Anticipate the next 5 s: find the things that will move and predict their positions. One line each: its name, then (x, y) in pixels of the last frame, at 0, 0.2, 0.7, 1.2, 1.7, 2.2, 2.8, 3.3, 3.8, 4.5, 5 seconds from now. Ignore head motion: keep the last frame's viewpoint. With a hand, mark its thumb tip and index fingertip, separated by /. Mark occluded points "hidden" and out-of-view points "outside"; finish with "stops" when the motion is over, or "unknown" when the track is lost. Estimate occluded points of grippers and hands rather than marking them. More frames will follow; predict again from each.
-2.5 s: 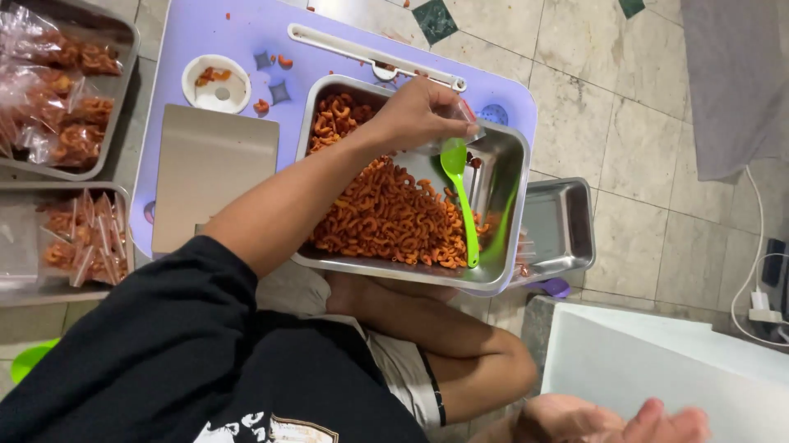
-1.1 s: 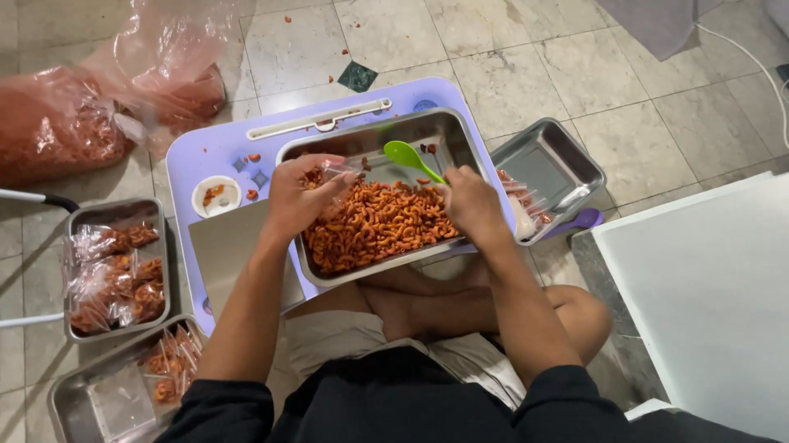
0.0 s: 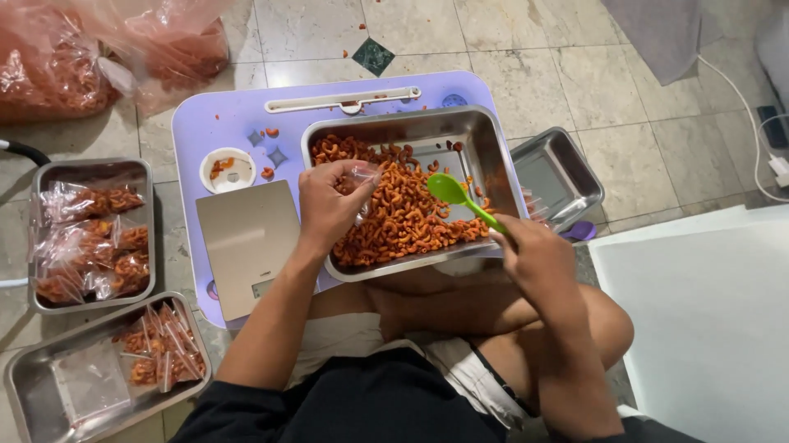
green plastic spoon: (472, 206) (490, 205) (504, 179) (485, 161) (491, 168) (491, 175) (497, 159) (465, 162) (493, 166) (493, 158) (476, 178)
small clear plastic bag: (362, 183) (363, 184) (364, 180) (364, 179) (369, 178) (374, 178) (402, 162) (393, 157) (399, 162) stops
left hand: (380, 177)/(371, 164) (379, 176)/(376, 173) (378, 179)/(375, 175) (376, 178)/(371, 170) (383, 183)/(373, 165) (388, 184)/(375, 163) (418, 176)/(404, 146) (409, 165)/(397, 141) (414, 173)/(404, 148) stops
right hand: (495, 239)/(489, 219) (546, 246)/(539, 225) (554, 210)/(558, 197) (545, 171)/(554, 163) (517, 195)/(519, 192) (537, 193)/(532, 199) (538, 217)/(539, 207) (492, 198)/(490, 192) (541, 199)/(537, 203) (524, 204)/(528, 196) (521, 204)/(516, 210)

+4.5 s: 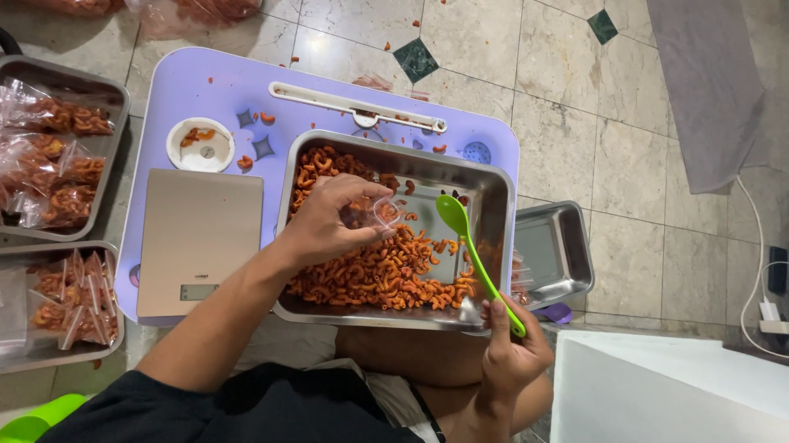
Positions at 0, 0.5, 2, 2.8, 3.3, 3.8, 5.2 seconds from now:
green plastic spoon: (475, 256) (453, 264) (445, 254) (484, 249) (473, 251) (447, 249) (457, 249)
right hand: (495, 302)/(503, 293) (493, 296)/(486, 297) (481, 281)/(474, 286) (518, 302)/(509, 305) (489, 287)/(490, 283) (486, 276)/(475, 279) (503, 279)/(492, 284)

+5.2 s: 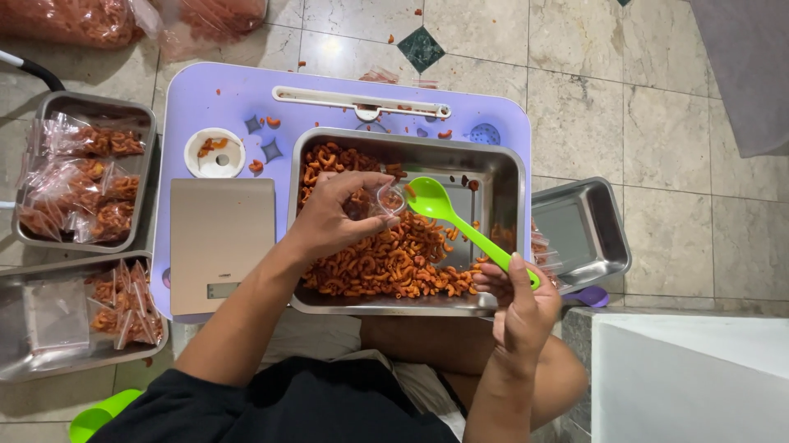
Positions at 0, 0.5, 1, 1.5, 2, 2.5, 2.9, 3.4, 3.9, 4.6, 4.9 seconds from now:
green plastic spoon: (470, 233) (468, 225) (459, 227) (462, 230) (453, 228) (464, 234) (444, 223) (448, 221) (462, 218) (448, 224) (445, 224)
right hand: (519, 259)/(509, 266) (489, 271)/(491, 260) (500, 249)/(492, 257) (493, 284)/(495, 269) (486, 252)/(478, 252) (500, 292)/(498, 276) (465, 255)/(464, 249) (489, 241)/(481, 247) (510, 248)/(500, 254) (469, 264)/(471, 252) (483, 249)/(475, 253)

